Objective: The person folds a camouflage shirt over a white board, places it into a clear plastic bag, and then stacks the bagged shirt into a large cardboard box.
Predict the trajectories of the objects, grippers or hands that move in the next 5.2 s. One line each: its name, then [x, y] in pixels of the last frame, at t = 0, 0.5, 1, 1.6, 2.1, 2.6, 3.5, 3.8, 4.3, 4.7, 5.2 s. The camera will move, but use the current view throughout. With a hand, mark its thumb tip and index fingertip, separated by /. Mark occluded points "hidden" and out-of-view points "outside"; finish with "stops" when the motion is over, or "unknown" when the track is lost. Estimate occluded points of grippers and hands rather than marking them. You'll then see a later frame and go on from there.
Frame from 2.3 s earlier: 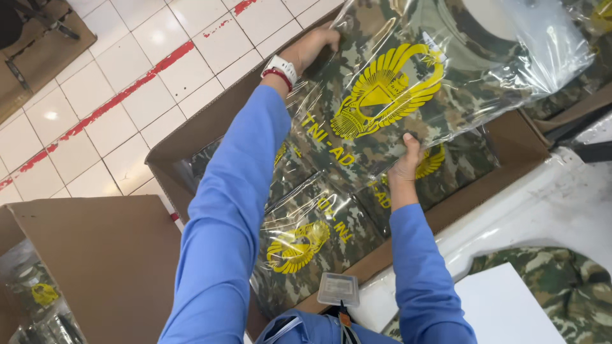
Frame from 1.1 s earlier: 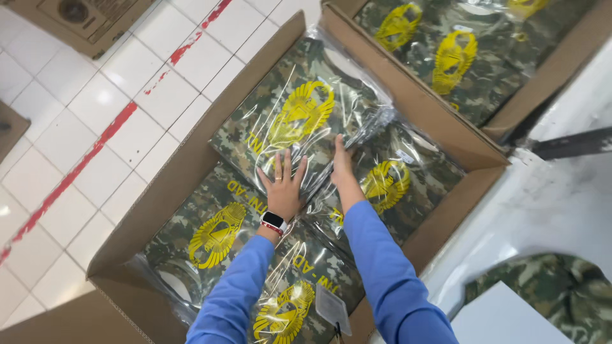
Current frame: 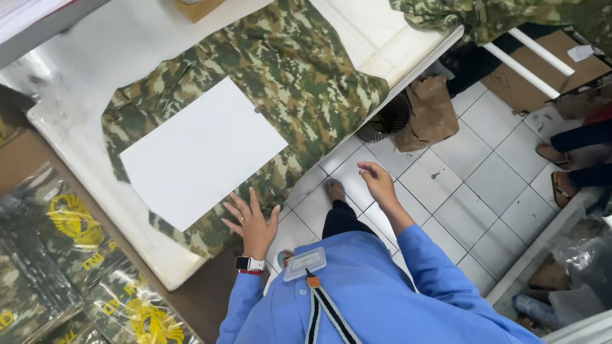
left hand: [280, 213]/[252, 194] [380, 123]/[362, 102] [370, 111]/[358, 92] [344, 74]/[328, 58] [431, 36]/[435, 19] outside [371, 90]/[353, 81] [365, 112]/[351, 100] [234, 205]/[215, 202] [228, 206]/[204, 209] [227, 209]/[199, 221]
right hand: [363, 177]/[359, 169] [364, 56]/[362, 50] [330, 19]/[332, 4] outside outside outside [400, 58]/[393, 53] [348, 58]/[346, 28] [306, 91]/[300, 86] [262, 125]/[264, 121] [269, 121]/[268, 115]

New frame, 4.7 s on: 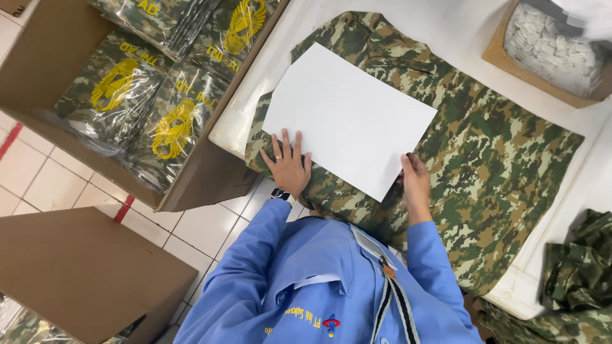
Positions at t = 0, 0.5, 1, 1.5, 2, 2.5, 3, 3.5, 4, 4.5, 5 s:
camouflage shirt: [416, 158] [416, 158] [416, 158] [416, 158] [404, 152] [408, 155] [399, 166] [401, 158] [414, 154] [408, 154] [401, 154]
white folding board: [349, 119] [359, 114] [344, 113] [365, 91] [367, 116] stops
left hand: [310, 158]/[300, 137] [307, 159]/[288, 138] [309, 158]/[294, 138] [316, 144]/[304, 116] [380, 57]/[367, 54] [325, 113]/[330, 108] [344, 80]/[334, 56] [330, 60]/[325, 38] [333, 89]/[328, 65] [338, 123]/[335, 96] [279, 162]/[247, 161]
right hand: [405, 163]/[410, 163] [410, 165]/[416, 161] [399, 164]/[405, 161] [405, 155]/[414, 156] [564, 141]/[576, 122] [545, 218]/[549, 210] [537, 192]/[537, 178] [537, 165]/[553, 156] [346, 147]/[344, 127] [412, 204]/[417, 188] [484, 291]/[482, 307]

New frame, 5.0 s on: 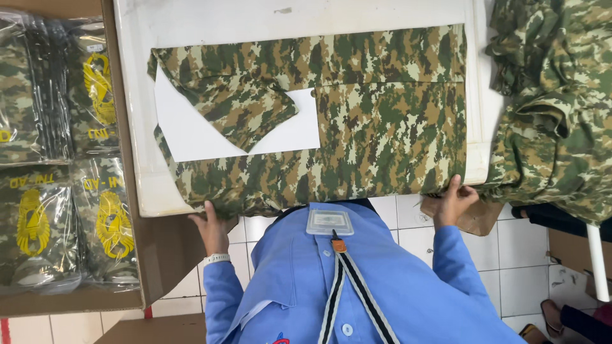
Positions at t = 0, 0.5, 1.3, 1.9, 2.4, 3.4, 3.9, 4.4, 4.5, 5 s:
camouflage shirt: [316, 115] [319, 100] [319, 97] [350, 118] [333, 115] [334, 112] [333, 116] [329, 116] [331, 115] [341, 110]
white folding board: [234, 124] [234, 124] [173, 100] [205, 114] [189, 105] [194, 98] [193, 99] [194, 102] [194, 100] [197, 97]
left hand: [212, 199]/[188, 215] [194, 171]/[198, 163] [232, 115]/[219, 99] [226, 155]/[216, 150] [215, 138]/[210, 138] [227, 129]/[229, 124] [228, 128]/[221, 124] [222, 132]/[211, 129] stops
right hand: [461, 180]/[469, 192] [501, 131]/[498, 125] [454, 96]/[465, 98] [310, 84]/[306, 76] [284, 68]/[268, 69] [232, 109]/[235, 106] [235, 109]/[236, 106] [246, 153]/[227, 132] [255, 107]/[246, 82] outside

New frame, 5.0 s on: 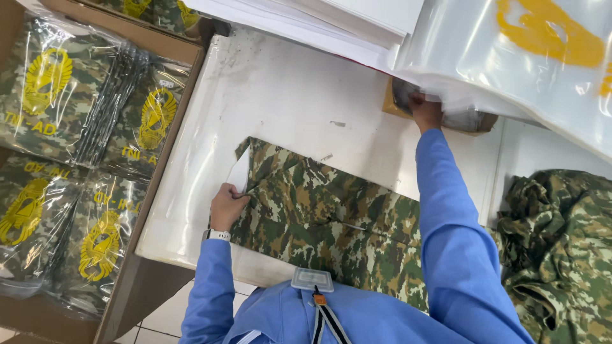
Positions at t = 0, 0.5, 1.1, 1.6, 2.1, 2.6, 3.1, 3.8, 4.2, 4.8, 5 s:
camouflage shirt: [359, 225] [351, 224] [339, 223] [334, 225] [335, 228] [339, 229] [311, 215] [312, 214] [295, 209] [243, 194] [287, 203]
white folding board: [239, 172] [240, 172] [240, 171] [238, 175] [238, 172] [239, 174] [191, 172] [184, 180] [184, 180] [250, 144] [271, 133]
small clear plastic clip: hidden hidden [324, 132] [249, 195] [246, 192] [246, 194] [228, 191] [201, 187] [201, 187] hidden hidden
left hand: [246, 205]/[238, 201] [248, 203]/[241, 200] [248, 203]/[241, 200] [248, 205]/[242, 200] [249, 207]/[241, 203] [249, 202]/[242, 198] [196, 196]/[193, 193] [306, 222]/[306, 216] [307, 221]/[308, 216] [214, 223]/[200, 224] [243, 192]/[234, 187]
right hand: [405, 103]/[410, 96] [403, 109]/[407, 101] [327, 143]/[324, 137] [254, 200]/[249, 198] [250, 193]/[249, 197] [251, 206]/[248, 199] [331, 231]/[326, 211] [441, 249]/[449, 251] [378, 214]/[395, 206] [281, 182]/[292, 163] [326, 226]/[338, 217]

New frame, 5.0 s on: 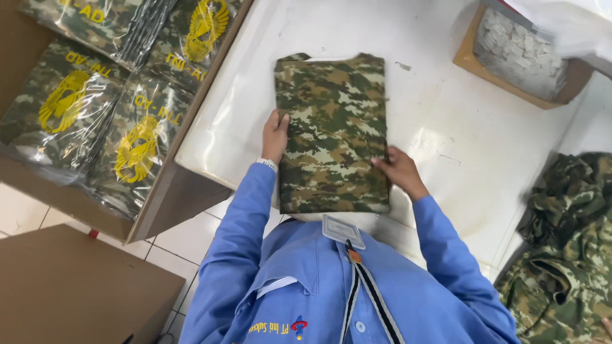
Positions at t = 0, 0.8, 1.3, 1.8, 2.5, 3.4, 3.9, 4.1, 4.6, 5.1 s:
camouflage shirt: [332, 136] [348, 149] [350, 148] [348, 149] [374, 102] [372, 127] stops
white folding board: [327, 59] [350, 67] [364, 72] [364, 110] [363, 170] hidden hidden hidden hidden hidden
left hand: [291, 115]/[280, 110] [320, 75]/[311, 70] [321, 74]/[331, 70] [334, 85]/[317, 73] [306, 160]/[320, 154] [349, 212]/[364, 190] [349, 210]/[364, 187] [345, 208]/[359, 186] [328, 195]/[341, 172] [338, 167]/[343, 153]
right hand: [366, 166]/[377, 161] [419, 95]/[426, 96] [426, 97]/[417, 87] [403, 96]/[416, 95] [415, 189]/[417, 180] [470, 175]/[469, 160] [583, 14]/outside outside/[590, 19] outside outside

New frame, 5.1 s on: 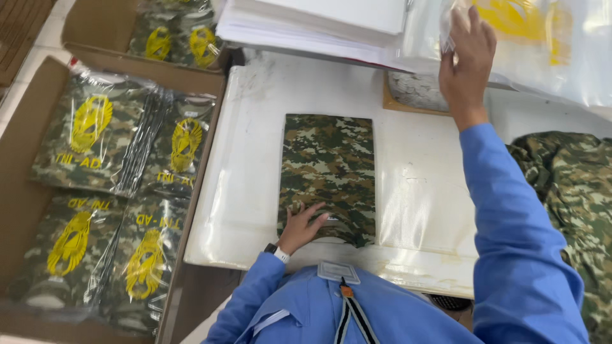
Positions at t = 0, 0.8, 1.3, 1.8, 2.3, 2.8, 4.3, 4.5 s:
clear plastic bag with yellow emblem: [507, 33] [339, 197] [354, 195] [360, 188] [359, 202] [374, 221] [217, 124] [238, 140]
left hand: [327, 221]/[328, 209] [277, 233]/[271, 221] [311, 227]/[294, 211] [325, 223]/[314, 221] [328, 228]/[323, 224] [337, 241]/[333, 255] [211, 199]/[192, 176] [235, 215]/[221, 194]
right hand: [455, 49]/[455, 20] [373, 199]/[404, 182] [385, 195]/[392, 184] [345, 239]/[351, 222] [354, 246]/[354, 244] [340, 256]/[341, 253] [302, 140]/[296, 141] [317, 164]/[304, 156]

